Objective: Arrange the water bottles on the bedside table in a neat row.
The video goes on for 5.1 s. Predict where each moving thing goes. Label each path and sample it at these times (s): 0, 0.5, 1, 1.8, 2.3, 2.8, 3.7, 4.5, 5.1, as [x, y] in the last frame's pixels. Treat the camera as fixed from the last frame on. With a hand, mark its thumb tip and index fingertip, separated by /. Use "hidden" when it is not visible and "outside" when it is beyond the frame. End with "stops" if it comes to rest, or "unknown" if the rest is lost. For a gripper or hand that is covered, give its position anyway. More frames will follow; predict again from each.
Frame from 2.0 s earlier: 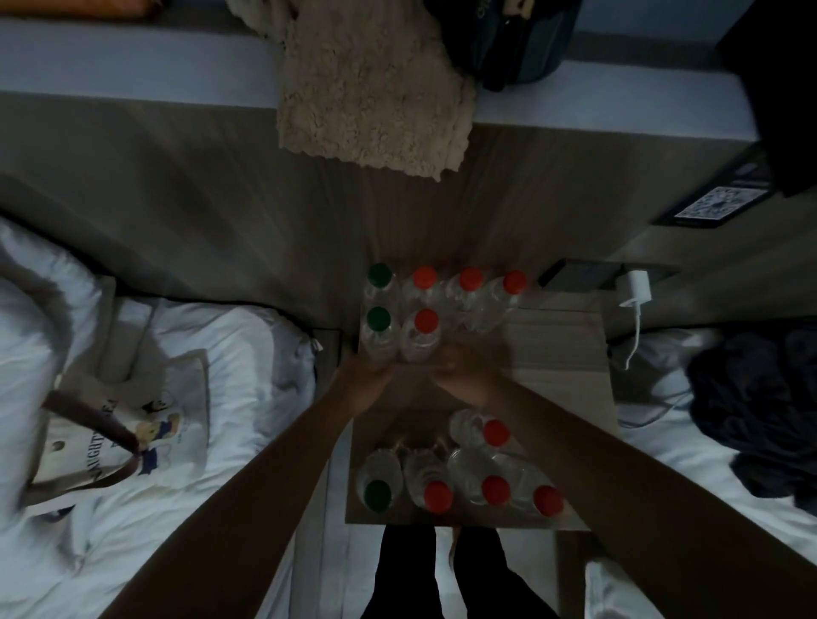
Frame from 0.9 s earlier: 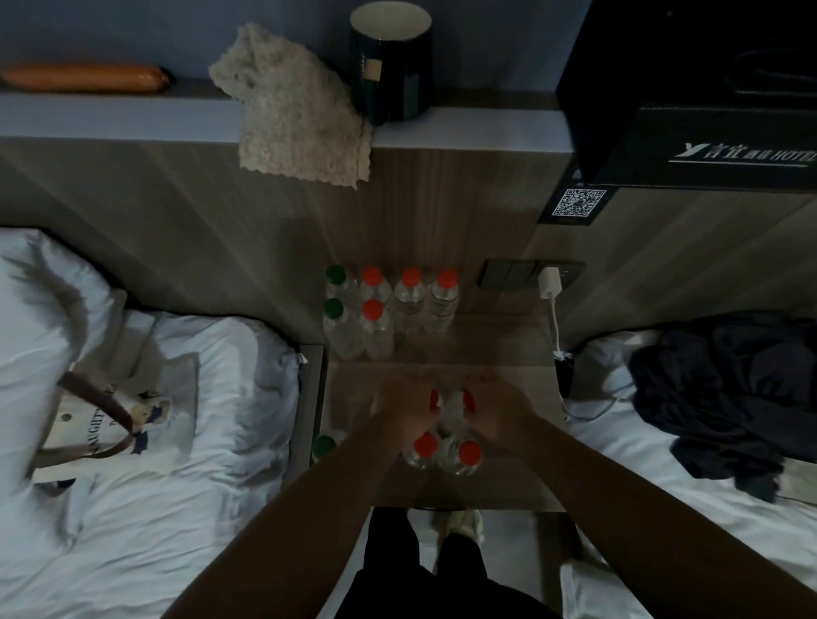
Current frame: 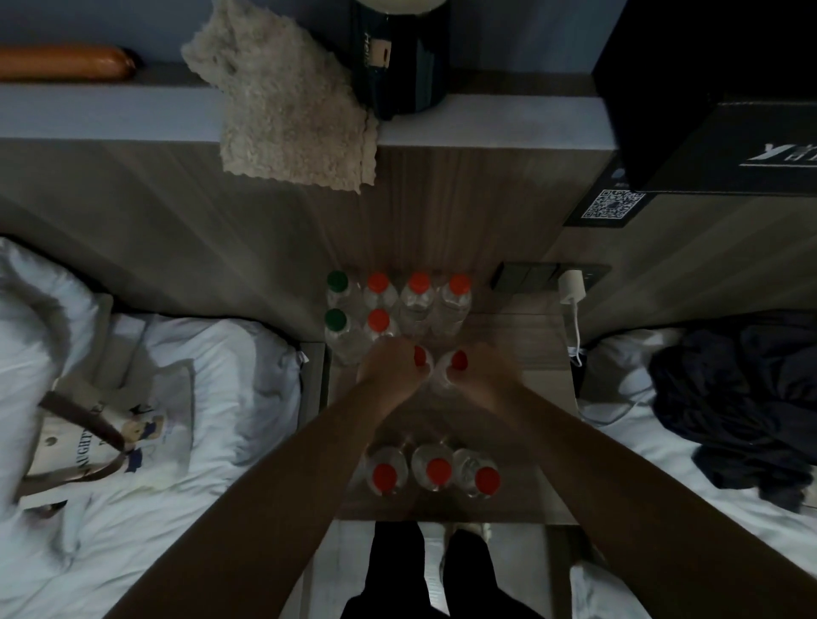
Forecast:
red-capped water bottle: [414, 361] [412, 360] [412, 369] [420, 340] stops
red-capped water bottle: [449, 368] [454, 363] [454, 371] [459, 339] stops
green-capped water bottle: [344, 471] [344, 471] [344, 471] [344, 471] [344, 471] [344, 471] [336, 461] [338, 404] [340, 407]
red-capped water bottle: [386, 470] [386, 470] [386, 470] [386, 470] [386, 470] [386, 470] [379, 463] [374, 403] [388, 405]
left hand: [424, 361]/[414, 367] [425, 360]/[414, 347] [420, 391]/[407, 401] [429, 356]/[427, 367] [421, 372]/[421, 382] [335, 431]/[336, 423] [333, 467]/[331, 461] [347, 405]/[342, 391] [353, 428]/[346, 421]
right hand: [449, 372]/[455, 381] [447, 374]/[460, 359] [429, 399]/[441, 385] [435, 359]/[442, 361] [438, 381]/[440, 371] [377, 455]/[385, 419] [368, 476]/[380, 468] [368, 402]/[378, 407] [388, 437]/[401, 387]

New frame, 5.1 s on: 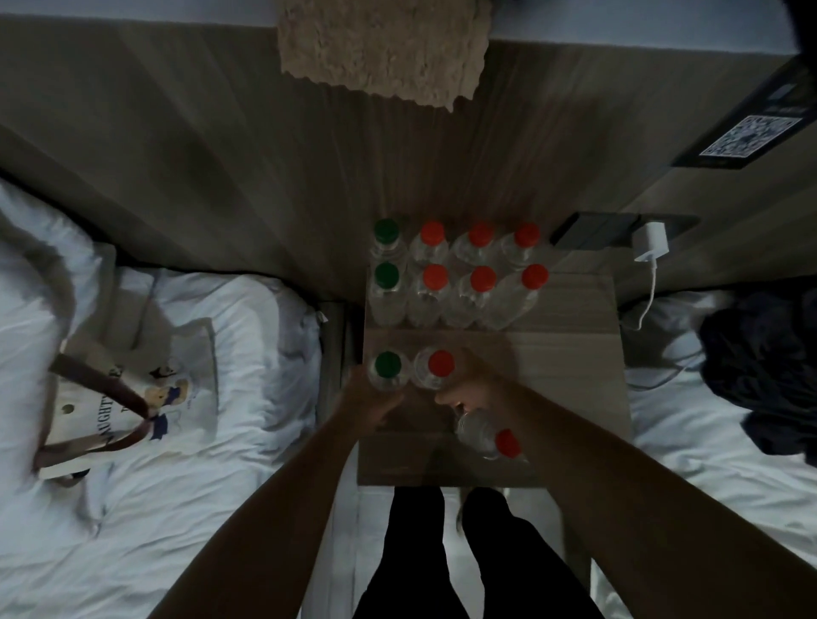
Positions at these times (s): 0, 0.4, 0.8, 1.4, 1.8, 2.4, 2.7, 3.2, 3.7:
green-capped water bottle: [388, 371] [387, 363] [388, 341] stops
red-capped water bottle: [433, 369] [432, 365] [431, 343] [433, 338] stops
red-capped water bottle: [485, 434] [485, 434] [485, 434] [485, 434] [485, 434] [491, 434] [476, 406] [469, 378] [458, 382]
red-capped water bottle: [535, 446] [535, 446] [535, 446] [535, 446] [535, 446] [530, 443] [525, 411] [507, 381] [499, 382]
left hand: [402, 395]/[397, 387] [405, 382]/[400, 375] [404, 362]/[395, 361] [407, 366]/[402, 370] [512, 429]/[493, 417] [533, 454]/[513, 441] [512, 422]/[494, 426] [499, 388]/[481, 387] [485, 420]/[457, 387]
right hand: [439, 404]/[447, 350] [423, 402]/[437, 357] [424, 374]/[430, 343] [439, 370]/[437, 349] [544, 406]/[538, 386] [543, 461]/[531, 436] [536, 434]/[549, 439] [516, 394]/[516, 398] [510, 418]/[517, 391]

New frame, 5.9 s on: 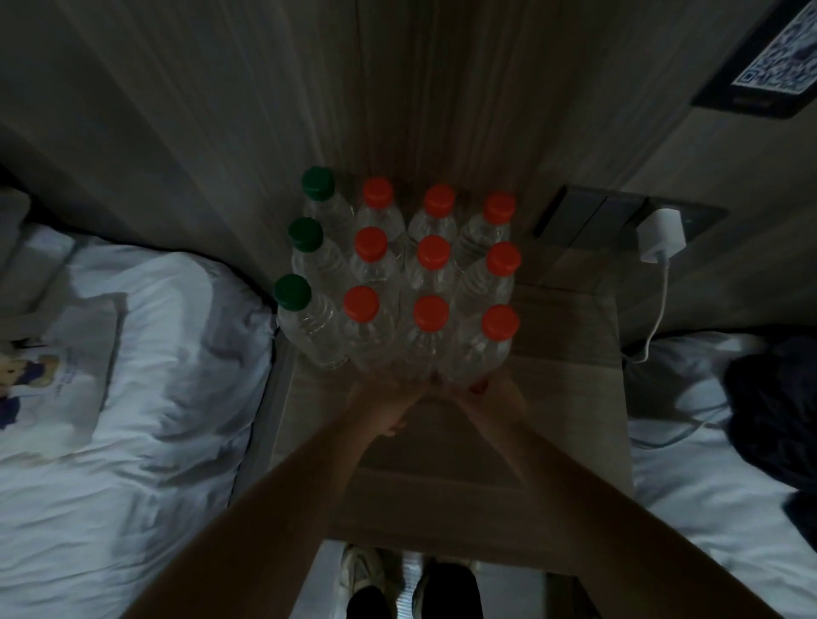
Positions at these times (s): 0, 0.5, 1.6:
left hand: [421, 382]/[412, 390] [386, 353]/[340, 342] [345, 362]/[331, 323]
right hand: [439, 384]/[461, 373] [407, 369]/[487, 343] [441, 374]/[449, 343]

